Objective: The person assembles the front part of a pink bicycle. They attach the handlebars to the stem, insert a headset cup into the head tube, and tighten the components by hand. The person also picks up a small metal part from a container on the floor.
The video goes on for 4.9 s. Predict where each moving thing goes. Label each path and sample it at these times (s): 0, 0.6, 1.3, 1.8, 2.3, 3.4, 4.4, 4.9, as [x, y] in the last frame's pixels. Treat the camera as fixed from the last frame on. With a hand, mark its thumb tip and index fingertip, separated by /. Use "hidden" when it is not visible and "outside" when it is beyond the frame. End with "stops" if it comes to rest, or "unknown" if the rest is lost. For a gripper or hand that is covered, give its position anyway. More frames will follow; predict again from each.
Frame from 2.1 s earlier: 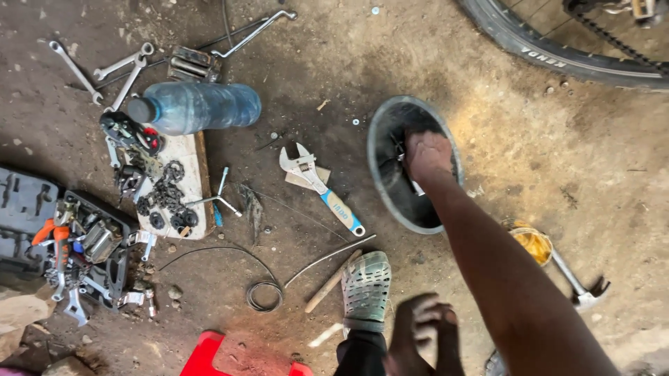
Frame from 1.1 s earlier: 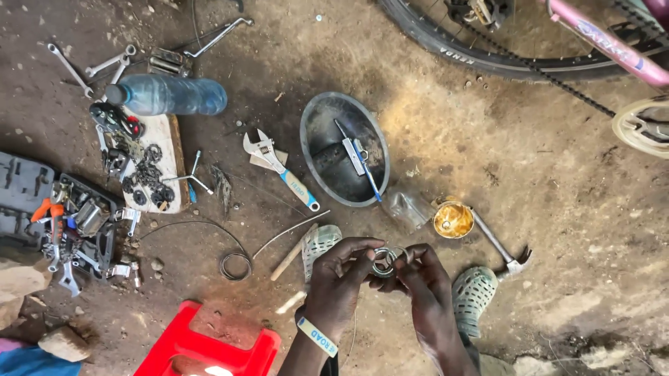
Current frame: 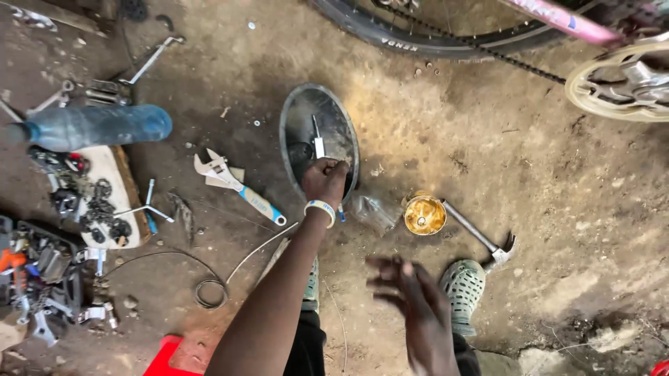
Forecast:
silver headset cup: [386, 334] outside hidden hidden hidden hidden hidden hidden
metal hex locknut: [386, 247] outside hidden hidden hidden hidden hidden hidden
thin metal washer ring: [506, 353] outside hidden hidden hidden hidden hidden hidden
left hand: [347, 166]/[344, 173] outside unknown
right hand: [407, 266]/[382, 268] outside unknown

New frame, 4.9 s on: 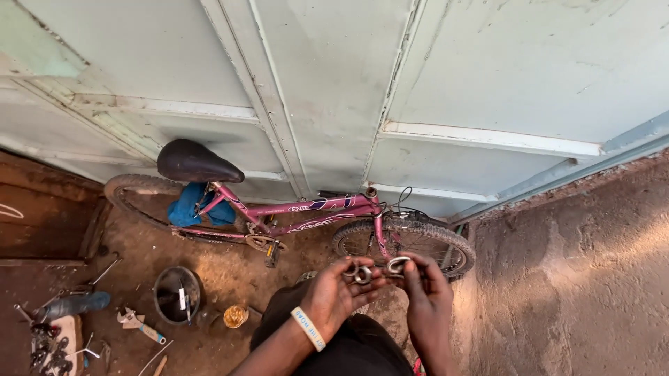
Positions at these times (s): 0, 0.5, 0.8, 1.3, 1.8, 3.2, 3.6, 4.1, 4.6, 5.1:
silver headset cup: [398, 265] [413, 239] [384, 204] [371, 186] [369, 188] [362, 205] [364, 208] [368, 213] [365, 215] [355, 182]
metal hex locknut: [362, 275] [329, 271] [297, 216] hidden hidden hidden hidden hidden hidden hidden
pink bicycle: [287, 214] [287, 214] [287, 214] [287, 214] [289, 220] [288, 229] stops
left hand: [350, 260]/[369, 265] [324, 259]/[341, 262] [294, 203]/[304, 210] [295, 170]/[296, 176] [353, 191]/[350, 199] [348, 201]/[346, 204] stops
right hand: [405, 267]/[397, 256] [407, 242]/[408, 227] [372, 202]/[384, 200] [364, 193]/[372, 181] [364, 197]/[366, 186] [362, 210]/[362, 206] [371, 209]/[359, 208] [379, 215]/[370, 213] [373, 220]/[376, 213] [356, 189]/[347, 182]

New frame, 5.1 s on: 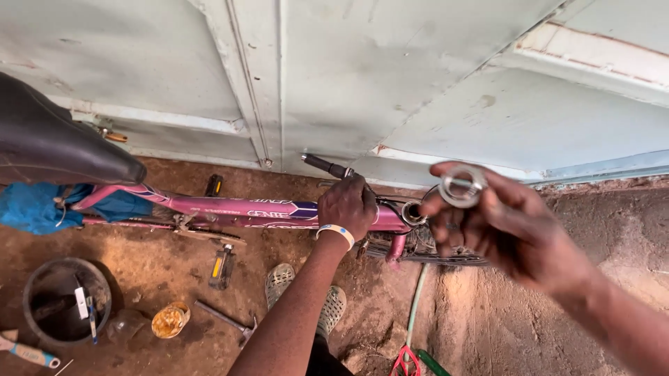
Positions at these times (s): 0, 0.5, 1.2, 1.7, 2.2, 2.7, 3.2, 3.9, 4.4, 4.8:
silver headset cup: [462, 186] [556, 241] [419, 300] [249, 339] [112, 340] [96, 334] [101, 331] [128, 332] [160, 330] [203, 318]
pink bicycle: [246, 211] [239, 201] [265, 198] stops
left hand: [365, 191]/[360, 196] [365, 176]/[361, 183] [350, 234]/[354, 240] [240, 334]/[242, 342] [103, 347]/[110, 347] [84, 340]/[93, 341] [89, 337]/[99, 338] [116, 337]/[123, 339] [147, 337]/[155, 339] [186, 325]/[194, 325]
right hand: [472, 207]/[432, 180] [600, 264]/[514, 218] [424, 307]/[401, 283] [242, 335]/[249, 345] [162, 342]/[169, 324] [158, 331]/[165, 315] [158, 328]/[163, 321] [132, 359]/[135, 338] [184, 344]/[159, 332] [230, 339]/[207, 324]

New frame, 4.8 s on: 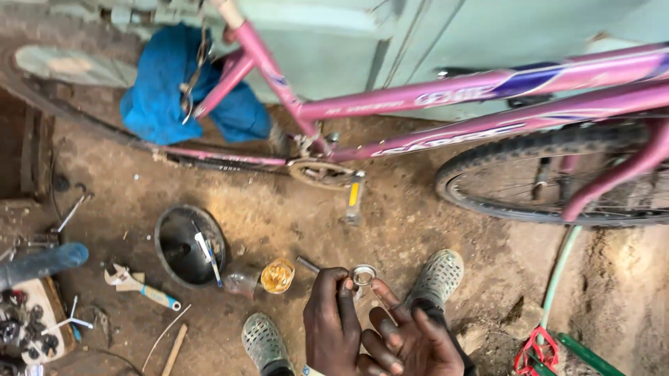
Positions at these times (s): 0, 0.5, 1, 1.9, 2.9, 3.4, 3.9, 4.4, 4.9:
silver headset cup: [363, 276] [492, 250] outside outside outside outside outside outside outside
pink bicycle: [366, 120] [366, 120] [366, 120] [366, 120] [350, 171] [355, 169] stops
left hand: [343, 283]/[350, 285] [480, 251]/[475, 259] outside outside [641, 57]/[633, 62] [660, 53]/[656, 64] [646, 73]/[645, 75] [641, 76]/[636, 80] [641, 76]/[639, 76]
right hand: [410, 308]/[370, 285] [507, 303]/[509, 253] outside outside outside outside outside outside outside

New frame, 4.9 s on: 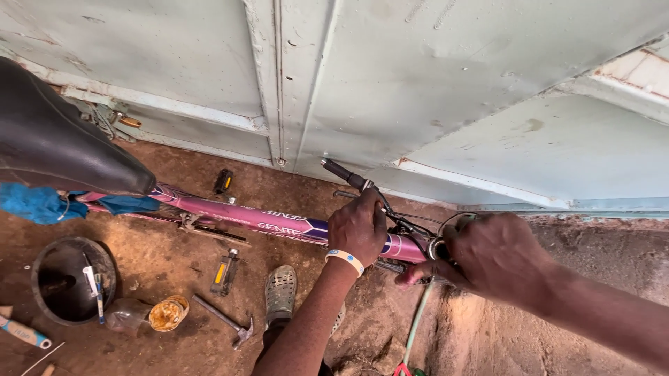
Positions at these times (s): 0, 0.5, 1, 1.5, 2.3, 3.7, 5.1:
left hand: [376, 207]/[375, 207] [376, 204]/[375, 206] [378, 205]/[376, 208] [378, 209]/[377, 211] [376, 209]/[377, 210] [392, 224]/[396, 234] [389, 239]/[395, 248]
right hand: [428, 275]/[464, 248] [460, 258]/[420, 234] [440, 258]/[437, 245] [422, 275]/[453, 246] [443, 265]/[437, 240] [458, 253]/[424, 230] [457, 275]/[420, 246]

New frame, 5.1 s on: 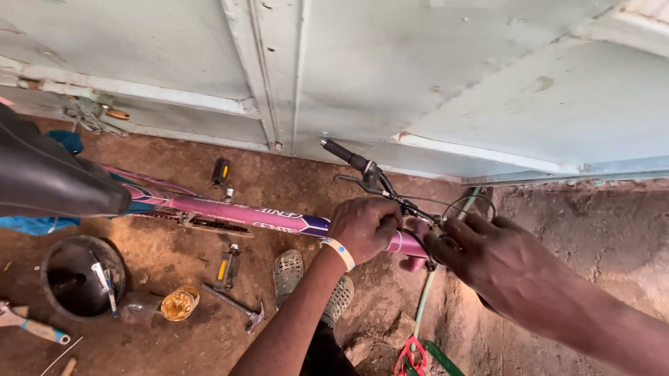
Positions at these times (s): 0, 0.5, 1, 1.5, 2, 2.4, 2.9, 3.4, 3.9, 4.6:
right hand: [463, 255]/[423, 228] [420, 278]/[438, 231] [443, 268]/[425, 232] [428, 275]/[454, 264] [458, 262]/[440, 244] [449, 269]/[423, 239] [424, 289]/[447, 263] [424, 288]/[431, 260] [421, 292]/[439, 272] [422, 289]/[436, 257]

